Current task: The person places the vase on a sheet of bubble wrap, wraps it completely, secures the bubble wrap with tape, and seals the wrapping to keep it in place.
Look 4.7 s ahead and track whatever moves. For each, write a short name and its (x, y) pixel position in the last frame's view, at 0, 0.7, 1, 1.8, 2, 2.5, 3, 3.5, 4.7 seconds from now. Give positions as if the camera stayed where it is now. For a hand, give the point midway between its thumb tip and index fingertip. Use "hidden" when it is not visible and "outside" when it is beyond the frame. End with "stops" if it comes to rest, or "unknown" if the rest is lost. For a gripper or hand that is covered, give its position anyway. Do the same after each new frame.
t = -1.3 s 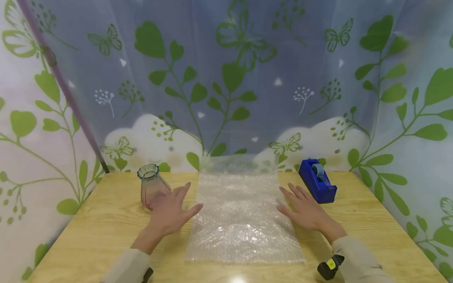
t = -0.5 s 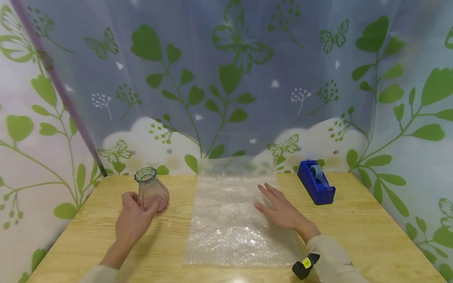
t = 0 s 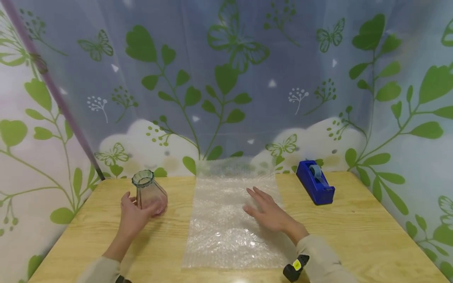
pink and blue glass vase: (150, 193) (150, 194) (150, 193) (150, 193) (150, 193) (158, 191) (176, 188) (193, 190) (224, 203)
left hand: (148, 194) (152, 198) (151, 197) (154, 199) (155, 199) (164, 198) (175, 195) (189, 194) (215, 200)

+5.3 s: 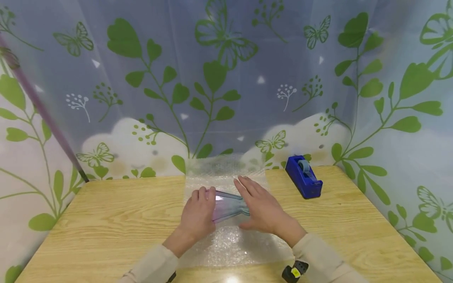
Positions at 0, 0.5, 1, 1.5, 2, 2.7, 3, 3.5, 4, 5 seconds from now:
pink and blue glass vase: (224, 205) (230, 208) (232, 209) (236, 211) (239, 211) (243, 212) (244, 216) (242, 225) (243, 234) (243, 239)
left hand: (213, 201) (219, 204) (221, 205) (220, 205) (220, 208) (226, 209) (227, 211) (229, 224) (228, 234) (227, 238)
right hand: (237, 200) (234, 203) (238, 205) (243, 206) (244, 206) (239, 208) (237, 211) (235, 223) (234, 232) (236, 236)

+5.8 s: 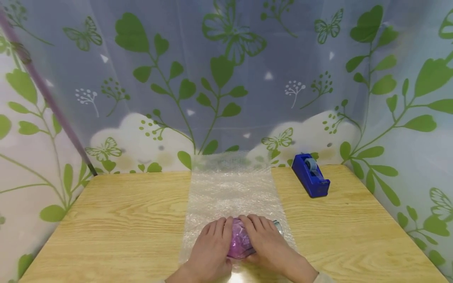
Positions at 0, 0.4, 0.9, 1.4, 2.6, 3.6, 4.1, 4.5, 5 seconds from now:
left hand: (229, 232) (229, 232) (231, 229) (236, 229) (235, 226) (238, 241) (236, 243) (236, 239) (237, 235)

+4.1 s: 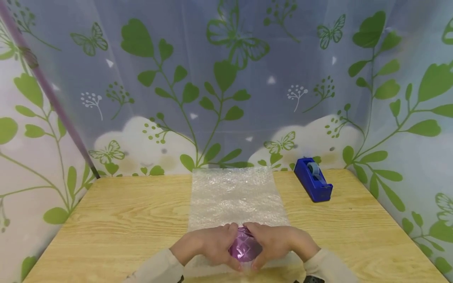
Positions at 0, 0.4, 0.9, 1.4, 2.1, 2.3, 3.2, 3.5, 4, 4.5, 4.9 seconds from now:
pink and blue glass vase: (250, 244) (251, 242) (252, 239) (252, 237) (249, 233) (250, 234) (246, 235) (246, 235) (248, 238) (248, 239) (247, 243)
left hand: (239, 247) (238, 243) (239, 239) (238, 236) (237, 232) (237, 232) (237, 233) (234, 221) (236, 234) (236, 230) (236, 235)
right hand: (245, 242) (245, 234) (248, 236) (243, 241) (248, 224) (248, 228) (242, 231) (243, 230) (245, 228) (244, 229) (239, 235)

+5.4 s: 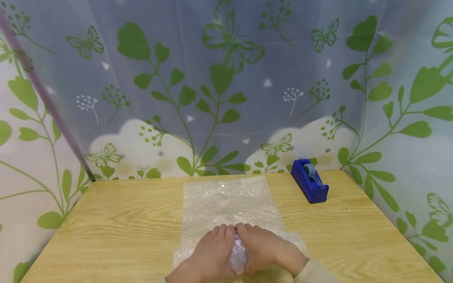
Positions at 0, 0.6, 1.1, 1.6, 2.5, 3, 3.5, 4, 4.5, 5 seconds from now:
pink and blue glass vase: (243, 251) (245, 249) (242, 248) (241, 246) (243, 244) (245, 241) (244, 239) stops
left hand: (234, 245) (236, 248) (234, 246) (234, 246) (232, 244) (234, 241) (235, 242) (236, 239) (230, 229) (229, 236)
right hand: (239, 247) (241, 248) (238, 250) (237, 235) stops

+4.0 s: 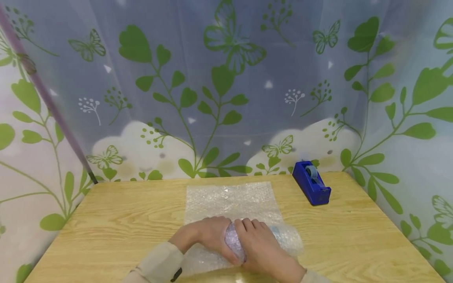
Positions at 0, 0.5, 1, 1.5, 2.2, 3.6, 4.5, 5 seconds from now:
pink and blue glass vase: (246, 241) (244, 240) (244, 240) (244, 240) (243, 241) (240, 245) stops
clear bubble wrap sheet: (235, 227) (235, 227) (235, 227) (235, 227) (234, 228) (232, 233) (230, 237) (231, 238)
left hand: (238, 242) (232, 231) (230, 238) (226, 229) (226, 231) (230, 244) (230, 249) (229, 249)
right hand: (238, 237) (237, 237) (239, 237) (239, 238) (238, 236) (237, 248) stops

